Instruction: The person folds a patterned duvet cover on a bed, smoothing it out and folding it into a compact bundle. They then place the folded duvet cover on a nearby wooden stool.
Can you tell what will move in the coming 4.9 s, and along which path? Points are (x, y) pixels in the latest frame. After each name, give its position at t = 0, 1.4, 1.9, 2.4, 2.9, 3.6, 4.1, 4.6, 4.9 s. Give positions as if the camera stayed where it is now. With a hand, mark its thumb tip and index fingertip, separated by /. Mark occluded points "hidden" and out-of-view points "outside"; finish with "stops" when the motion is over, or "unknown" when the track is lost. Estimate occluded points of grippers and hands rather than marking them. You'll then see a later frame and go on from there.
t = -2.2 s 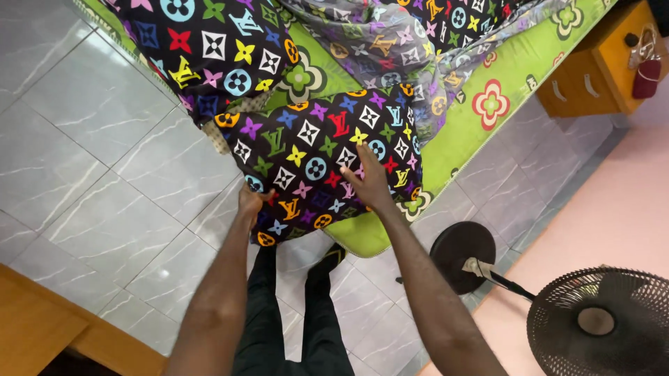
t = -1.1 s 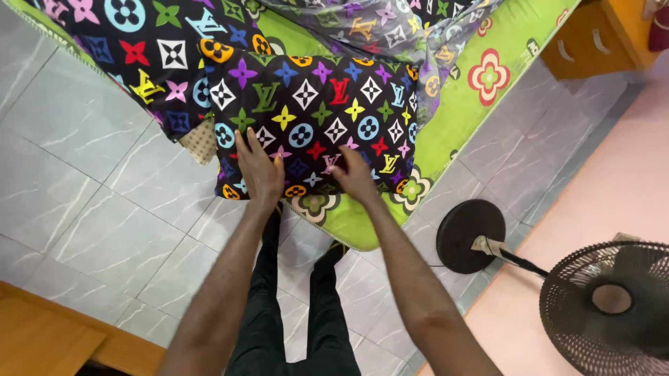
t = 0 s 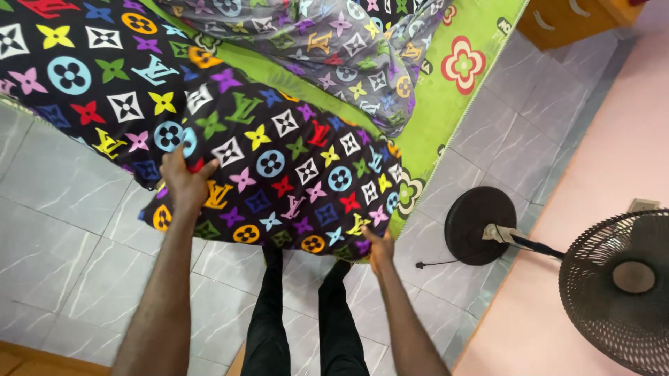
black pillow with colorful monogram pattern: (278, 167) (275, 185) stops
left hand: (218, 167)/(188, 147) (468, 247)/(461, 226) (566, 235)/(556, 211) (574, 189)/(557, 169) (620, 100)/(598, 81) outside outside outside outside
right hand: (363, 229)/(373, 216) (478, 247)/(477, 222) (612, 234)/(626, 197) outside outside outside outside outside outside

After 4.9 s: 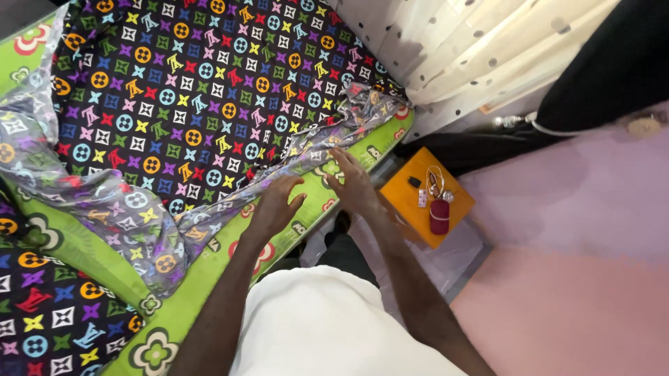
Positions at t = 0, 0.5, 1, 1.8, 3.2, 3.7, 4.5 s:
black duvet cover with colorful monogram pattern: (188, 110) (188, 110) (188, 110) (254, 102) (276, 63) (268, 64) (242, 68)
left hand: (304, 196)/(300, 182) (351, 144)/(343, 134) (378, 119)/(373, 111) (378, 117)/(376, 111) (373, 102)/(360, 99) (358, 98)/(343, 93) (323, 113)/(323, 112)
right hand: (327, 176)/(333, 150) (370, 133)/(368, 112) (385, 109)/(386, 99) (382, 108)/(384, 106) (365, 111)/(362, 112) (347, 124)/(348, 121) (367, 96)/(360, 103)

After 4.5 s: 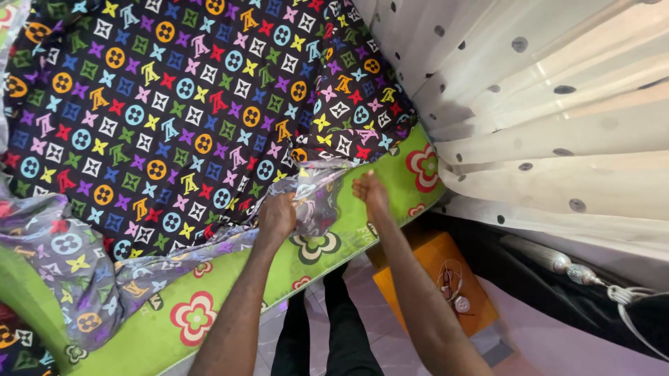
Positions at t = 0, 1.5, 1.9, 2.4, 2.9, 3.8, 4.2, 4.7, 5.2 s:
black duvet cover with colorful monogram pattern: (178, 131) (148, 114) (147, 116) (136, 126) (133, 135) (121, 143) (118, 147) (123, 145) (118, 148)
left hand: (291, 201)/(293, 195) (294, 168)/(288, 160) (301, 177)/(296, 179) (271, 212)/(265, 215) (264, 248)/(263, 249) (221, 286)/(217, 268) (252, 214)/(241, 199) (278, 195)/(270, 198) (272, 211)/(267, 216)
right hand: (371, 173)/(362, 176) (310, 212)/(301, 199) (297, 234)/(279, 218) (273, 262)/(263, 253) (292, 164)/(295, 171) (278, 200)/(284, 195) (278, 222)/(280, 219) (279, 241)/(280, 242) (271, 274)/(270, 274)

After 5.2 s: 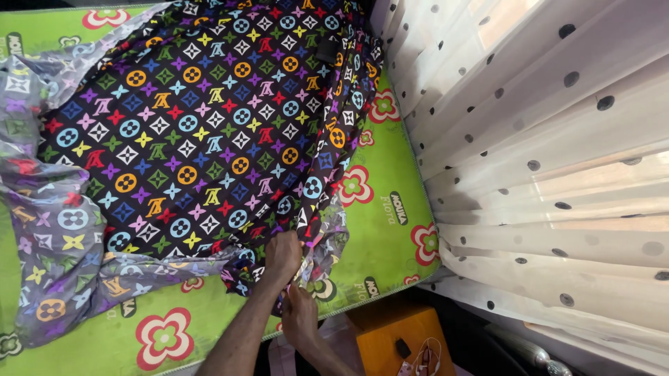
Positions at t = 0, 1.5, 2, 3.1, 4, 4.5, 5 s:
black duvet cover with colorful monogram pattern: (199, 146) (183, 163) (179, 169) (178, 199) (165, 222) (169, 226) (162, 231)
left hand: (303, 241)/(296, 244) (247, 310)/(249, 307) (220, 290)/(225, 271) (239, 306)/(250, 285) (165, 347)/(176, 326) (119, 310)/(127, 292) (202, 272)/(197, 256)
right hand: (289, 300)/(290, 298) (301, 221)/(308, 226) (282, 262)/(287, 266) (285, 260)/(288, 260) (291, 255)/(291, 245) (276, 314)/(283, 311) (230, 323)/(232, 313)

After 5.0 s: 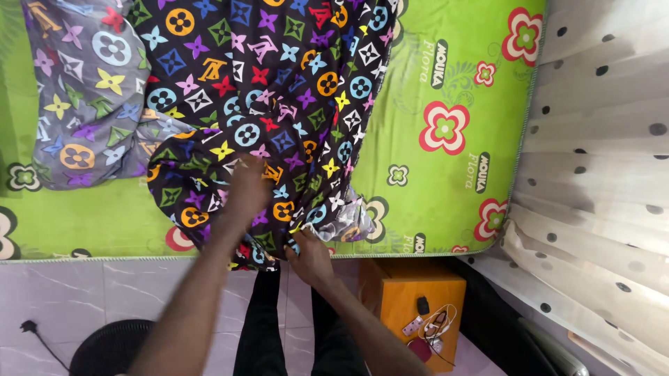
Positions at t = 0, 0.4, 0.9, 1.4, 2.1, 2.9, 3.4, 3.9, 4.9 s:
black duvet cover with colorful monogram pattern: (225, 110) (226, 107) (224, 108) (227, 114) (237, 117) (228, 120) stops
small black book: (336, 91) (336, 91) (336, 91) (336, 91) (336, 91) (336, 91) (330, 109) (320, 114) (359, 127)
left hand: (264, 178)/(261, 157) (327, 153)/(314, 133) (339, 174)/(345, 175) (372, 220)/(376, 216) (326, 157)/(321, 139) (301, 191)/(300, 191) (303, 116)/(306, 108) (294, 113)/(295, 100) (334, 127)/(325, 118)
right hand: (288, 248)/(292, 236) (296, 246)/(294, 228) (360, 184)/(359, 182) (361, 141)/(388, 108) (408, 178)/(409, 145) (372, 206)/(372, 186) (348, 156)/(350, 143) (322, 136)/(328, 130) (352, 137)/(356, 125)

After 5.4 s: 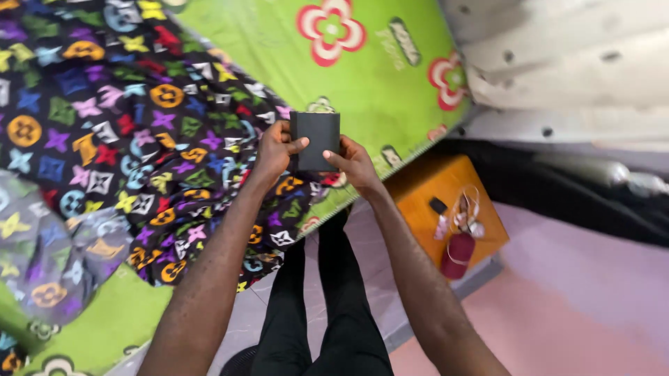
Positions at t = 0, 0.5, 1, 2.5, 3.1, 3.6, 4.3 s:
black duvet cover with colorful monogram pattern: (131, 151) (131, 151) (131, 151) (131, 151) (126, 190) (105, 175) outside
small black book: (315, 141) (418, 199) (419, 230) (422, 218) stops
left hand: (307, 140)/(300, 131) (402, 196)/(391, 188) (402, 230)/(395, 223) (391, 236)/(386, 229) (280, 253)/(276, 244) (221, 274)/(220, 268) (102, 365)/(91, 342)
right hand: (327, 152)/(324, 138) (414, 207)/(413, 193) (421, 235)/(421, 230) (405, 231)/(408, 225) (327, 176)/(328, 179) (312, 162)/(313, 158) (100, 351)/(100, 330)

